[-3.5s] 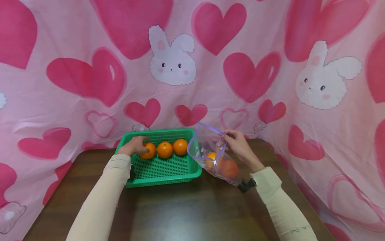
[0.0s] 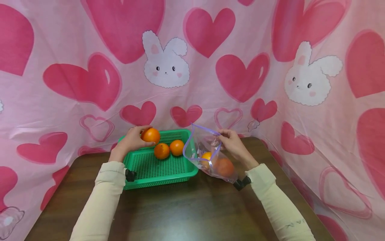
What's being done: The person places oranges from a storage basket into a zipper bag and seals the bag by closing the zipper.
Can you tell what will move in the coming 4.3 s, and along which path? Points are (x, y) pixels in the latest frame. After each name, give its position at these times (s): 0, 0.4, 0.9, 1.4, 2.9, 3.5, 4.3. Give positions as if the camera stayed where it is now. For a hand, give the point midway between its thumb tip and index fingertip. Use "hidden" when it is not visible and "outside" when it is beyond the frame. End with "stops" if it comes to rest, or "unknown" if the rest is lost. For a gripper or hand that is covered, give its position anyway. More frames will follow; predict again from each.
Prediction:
orange: (151, 137) (157, 137) (166, 133) (175, 131) (198, 130) (203, 135) (209, 162)
left hand: (152, 135) (160, 137) (169, 134) (178, 132) (200, 131) (207, 136) (207, 136)

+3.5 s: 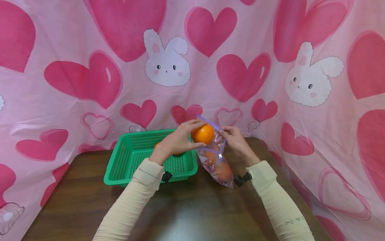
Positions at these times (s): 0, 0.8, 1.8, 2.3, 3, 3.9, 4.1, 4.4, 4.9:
orange: (203, 134) (208, 162) stops
left hand: (207, 135) (207, 135) (180, 124) (173, 129) (167, 139) (163, 149) stops

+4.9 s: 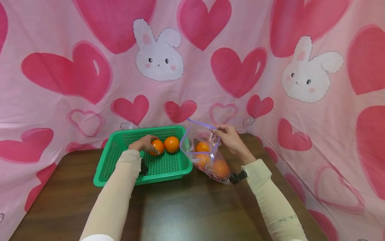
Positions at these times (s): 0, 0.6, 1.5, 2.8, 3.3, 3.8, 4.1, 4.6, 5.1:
orange: (156, 147) (156, 144) (158, 131) (173, 127) (176, 130) (184, 135) (187, 138) stops
left hand: (157, 147) (157, 143) (160, 130) (175, 129) (178, 133) (187, 138) (191, 139) (192, 140) (193, 142)

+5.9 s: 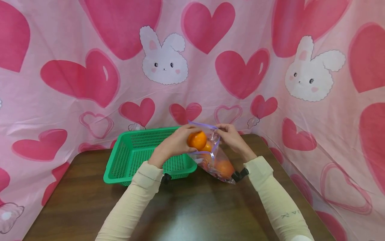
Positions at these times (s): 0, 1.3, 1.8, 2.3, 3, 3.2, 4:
orange: (197, 140) (217, 165) stops
left hand: (200, 142) (180, 131) (177, 131) (176, 135) (178, 139) (180, 142) (179, 146)

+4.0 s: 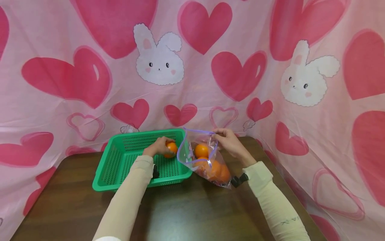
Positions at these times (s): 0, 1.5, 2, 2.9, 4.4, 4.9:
orange: (170, 149) (165, 138) (168, 135) (180, 140) (194, 145) (196, 145)
left hand: (174, 148) (168, 138) (172, 135) (185, 141) (199, 148) (201, 149)

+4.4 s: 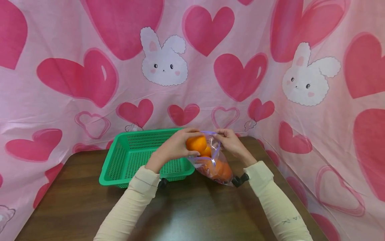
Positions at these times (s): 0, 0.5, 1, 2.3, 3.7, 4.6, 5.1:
clear zipper bag with purple seal: (209, 157) (210, 157) (210, 157) (209, 157) (206, 156) (206, 156) (217, 156)
orange: (197, 143) (199, 144) (199, 144) (203, 147) (201, 148) (203, 147) (219, 143)
left hand: (202, 146) (204, 147) (203, 148) (203, 148) (208, 178) (208, 173) (205, 158)
right hand: (213, 137) (213, 136) (213, 136) (215, 134) (193, 128) (196, 133) (223, 122)

